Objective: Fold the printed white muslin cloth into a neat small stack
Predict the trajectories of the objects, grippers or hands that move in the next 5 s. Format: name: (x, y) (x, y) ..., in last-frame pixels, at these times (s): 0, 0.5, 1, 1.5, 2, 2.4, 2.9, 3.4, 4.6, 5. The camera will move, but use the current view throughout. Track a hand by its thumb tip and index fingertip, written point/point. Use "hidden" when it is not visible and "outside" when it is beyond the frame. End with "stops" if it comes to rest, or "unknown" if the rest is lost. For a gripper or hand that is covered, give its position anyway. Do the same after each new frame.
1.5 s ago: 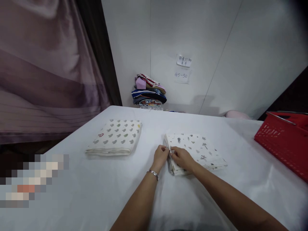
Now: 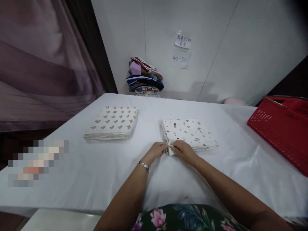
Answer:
left hand: (169, 146)/(166, 151) (170, 150)/(166, 152) (170, 147)/(167, 151) (171, 150)/(169, 154) (174, 155)/(169, 163) (174, 151)/(174, 158) (172, 148)/(171, 153) (171, 150)/(170, 155) (173, 146)/(168, 154) (174, 142)/(167, 148)
right hand: (172, 148)/(171, 150) (174, 150)/(172, 151) (173, 154)/(172, 150) (175, 148)/(174, 150) (176, 149)/(173, 149) (175, 149)/(173, 150) (176, 145)/(174, 146) (174, 150)/(171, 150) (211, 139)/(215, 145) (212, 136)/(216, 139)

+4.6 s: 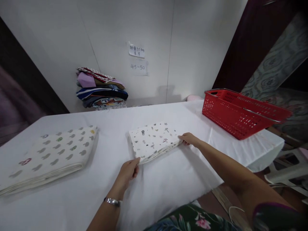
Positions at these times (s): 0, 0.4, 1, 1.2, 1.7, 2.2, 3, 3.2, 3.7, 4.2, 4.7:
white muslin cloth with small mixed prints: (155, 141) (155, 139) (156, 140) (155, 140) (157, 141) (157, 137) (155, 129) (155, 133) (155, 137) stops
left hand: (142, 158)/(138, 169) (140, 153)/(135, 163) (140, 158)/(138, 164) (140, 159)/(137, 162) (142, 161)/(140, 165) (132, 147)/(128, 144) (137, 138)/(135, 139) (135, 143)/(131, 142) (134, 151)/(130, 148) (133, 154)/(131, 153) (136, 135)/(133, 135)
right hand: (178, 137)/(182, 141) (177, 134)/(181, 136) (177, 140)/(180, 140) (177, 140)/(180, 141) (178, 135)/(177, 134) (181, 127)/(180, 122) (173, 131)/(174, 127) (175, 135)/(176, 130) (173, 138)/(171, 131) (145, 134)/(146, 128) (145, 134)/(146, 128)

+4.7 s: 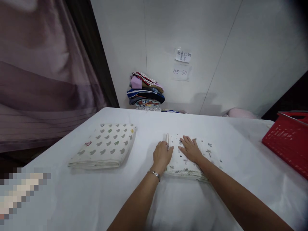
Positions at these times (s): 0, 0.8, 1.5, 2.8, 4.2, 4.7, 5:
white muslin cloth with small mixed prints: (191, 156) (191, 156) (190, 156) (195, 159) stops
left hand: (171, 147)/(168, 146) (169, 143)/(167, 147) (175, 140)/(170, 134) (168, 164)/(167, 164) (164, 170)/(164, 171) (163, 172)/(164, 172) (165, 176)/(164, 172)
right hand: (180, 147)/(180, 139) (179, 149)/(178, 141) (180, 148)/(179, 140) (198, 173)/(193, 173) (172, 167)/(170, 170) (169, 171)/(167, 169) (169, 170)/(167, 170)

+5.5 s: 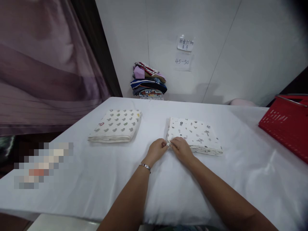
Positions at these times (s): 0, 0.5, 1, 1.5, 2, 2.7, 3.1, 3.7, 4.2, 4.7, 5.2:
left hand: (167, 146)/(167, 146) (168, 146)/(167, 146) (167, 145)/(167, 146) (166, 145)/(167, 146) (166, 146)/(168, 145) (166, 146)/(166, 146) (166, 148)/(166, 148) (166, 145)/(167, 139) (167, 144)/(171, 140) stops
right hand: (171, 144)/(169, 144) (171, 144)/(170, 143) (171, 144)/(169, 143) (171, 144)/(170, 145) (171, 144)/(170, 145) (170, 146)/(170, 145) (171, 145)/(170, 144) (171, 144)/(170, 144) (199, 150)/(193, 144) (223, 154)/(221, 148) (220, 151)/(219, 145)

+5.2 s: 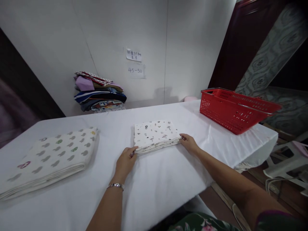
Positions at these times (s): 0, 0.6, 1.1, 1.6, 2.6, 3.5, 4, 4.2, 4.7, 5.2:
white muslin cloth with small mixed prints: (156, 135) (157, 135) (157, 135) (155, 135) (156, 141) (158, 141) (155, 143) (156, 144) (159, 141) (162, 137)
left hand: (135, 154)/(138, 148) (135, 154)/(138, 148) (137, 155)/(139, 149) (136, 146)/(137, 154) (136, 137)/(130, 138) (137, 133)/(133, 131) (141, 135)/(138, 131) (141, 135)/(138, 131) (139, 146)/(131, 145) (153, 152)/(147, 148)
right hand: (181, 140)/(179, 135) (182, 139)/(179, 137) (182, 140)/(179, 136) (173, 146)/(171, 139) (166, 134)/(164, 126) (146, 143)/(144, 136) (160, 131)/(160, 126) (162, 132)/(162, 127) (174, 135)/(177, 129) unknown

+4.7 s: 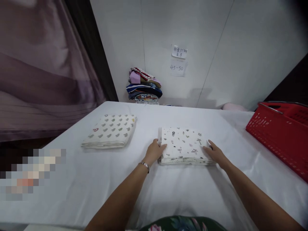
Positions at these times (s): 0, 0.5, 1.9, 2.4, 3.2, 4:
left hand: (165, 144)/(158, 139) (176, 155)/(171, 148) (176, 163)/(178, 164) (176, 163)/(178, 165) (163, 136)/(162, 131) (162, 131)/(164, 129)

